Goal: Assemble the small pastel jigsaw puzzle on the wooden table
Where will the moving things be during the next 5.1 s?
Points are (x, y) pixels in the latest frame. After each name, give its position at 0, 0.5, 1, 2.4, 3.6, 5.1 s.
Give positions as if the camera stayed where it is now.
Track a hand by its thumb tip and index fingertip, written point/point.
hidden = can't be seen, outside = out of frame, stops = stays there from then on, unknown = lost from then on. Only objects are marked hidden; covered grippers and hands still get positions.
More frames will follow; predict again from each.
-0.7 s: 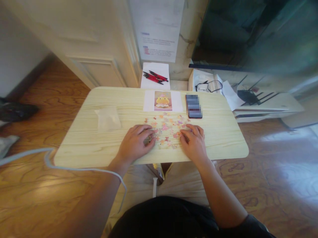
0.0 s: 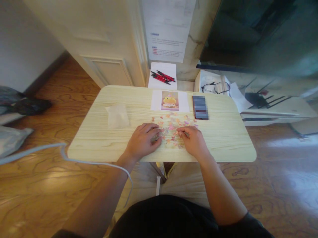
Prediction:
left hand: (160, 138)/(162, 132) (160, 138)/(162, 133) (163, 141)/(167, 131) (155, 125)/(163, 121) (159, 128)/(163, 126) (137, 124)/(142, 114)
right hand: (181, 132)/(176, 132) (177, 130)/(174, 130) (179, 131)/(177, 130) (175, 132)/(173, 132) (188, 133)/(185, 132) (192, 133)/(188, 132)

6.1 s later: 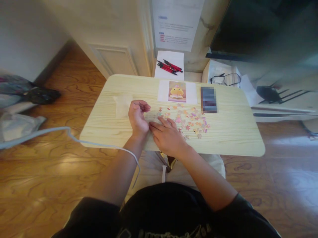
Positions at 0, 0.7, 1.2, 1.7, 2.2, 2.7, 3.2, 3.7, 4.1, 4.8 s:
left hand: (136, 105)/(144, 106) (158, 123)/(159, 121) (158, 129)/(162, 126) (161, 137)/(162, 130) (161, 135)/(161, 134) (160, 133)/(159, 131) (162, 135)/(165, 130) (163, 134)/(167, 126) (160, 133)/(165, 129) (159, 132)/(164, 127)
right hand: (154, 136)/(148, 129) (179, 138)/(174, 131) (166, 139)/(162, 130) (171, 140)/(164, 134) (174, 139)/(169, 133) (177, 138)/(172, 136) (173, 140)/(170, 134) (168, 138)/(168, 126) (167, 141)/(165, 132) (166, 140)/(165, 128)

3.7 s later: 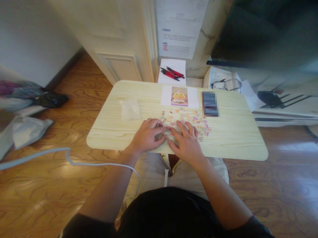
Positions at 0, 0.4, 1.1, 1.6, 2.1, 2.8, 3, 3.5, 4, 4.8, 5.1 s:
left hand: (166, 136)/(170, 129) (163, 135)/(167, 131) (162, 134)/(166, 129) (161, 131)/(164, 126) (164, 137)/(169, 132) (165, 135)/(169, 130) (165, 134)/(169, 128) (166, 135)/(168, 128) (166, 134)/(167, 128) (164, 135)/(167, 129) (170, 139)/(173, 133)
right hand: (170, 140)/(171, 129) (169, 144)/(167, 134) (168, 142)/(168, 131) (168, 145)/(167, 133) (189, 136)/(185, 133) (192, 141)/(187, 139) (188, 144)/(183, 141) (193, 140)/(189, 132) (191, 140)/(188, 132) (207, 133)/(200, 130) (200, 136)/(196, 128)

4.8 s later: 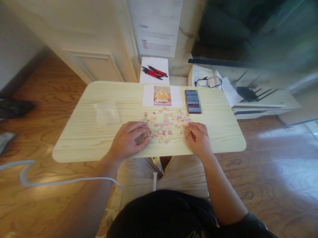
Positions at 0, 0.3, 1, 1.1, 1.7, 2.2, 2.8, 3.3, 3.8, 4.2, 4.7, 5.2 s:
left hand: (148, 138)/(150, 131) (154, 142)/(157, 136) (166, 150)/(169, 142) (166, 149)/(169, 140) (164, 144)/(167, 137) (165, 144)/(168, 137) (163, 141)/(163, 140) (163, 141)/(163, 139) (164, 141)/(165, 135) (163, 141)/(166, 135) (164, 142)/(167, 128) (163, 141)/(166, 125)
right hand: (191, 132)/(184, 129) (185, 135)/(181, 128) (188, 134)/(183, 128) (189, 134)/(182, 128) (189, 134)/(183, 128) (188, 134)/(183, 129) (168, 130)/(169, 130) (173, 132)/(175, 132) (172, 134)/(172, 131) (172, 133)/(170, 133) (171, 131)/(170, 129) (170, 129)/(169, 129)

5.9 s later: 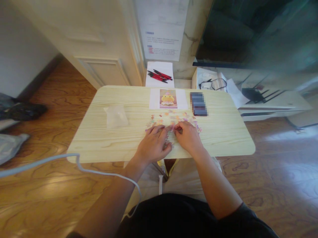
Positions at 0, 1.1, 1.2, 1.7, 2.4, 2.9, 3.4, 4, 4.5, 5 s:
left hand: (169, 143)/(172, 128) (169, 142)/(174, 129) (169, 142)/(174, 129) (168, 141)/(174, 129) (168, 141)/(175, 129) (168, 142)/(175, 128) (169, 142)/(173, 137) (166, 137)/(166, 134) (169, 140)/(172, 129) (172, 144)/(176, 133)
right hand: (178, 130)/(175, 130) (175, 131)/(174, 131) (175, 130)/(175, 130) (175, 131)/(175, 130) (176, 131)/(178, 130) (174, 133)/(175, 135) (176, 135)/(172, 132) (171, 138)/(168, 133) (179, 136)/(174, 131) (197, 132)/(194, 126)

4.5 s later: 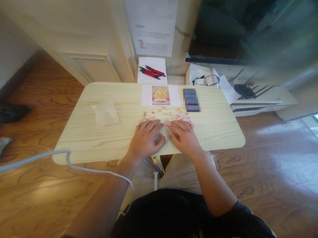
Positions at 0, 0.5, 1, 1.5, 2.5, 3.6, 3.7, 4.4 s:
left hand: (162, 137)/(165, 126) (165, 141)/(169, 130) (164, 141)/(168, 128) (164, 140)/(169, 128) (164, 140)/(168, 128) (155, 133)/(159, 131) (157, 133)/(159, 131) (149, 131)/(155, 128)
right hand: (172, 132)/(167, 127) (190, 129)/(187, 122) (202, 129)/(197, 122) (197, 127)/(194, 121) (195, 126)/(193, 125) (176, 136)/(173, 136) (175, 134)/(173, 134) (183, 136)/(176, 133)

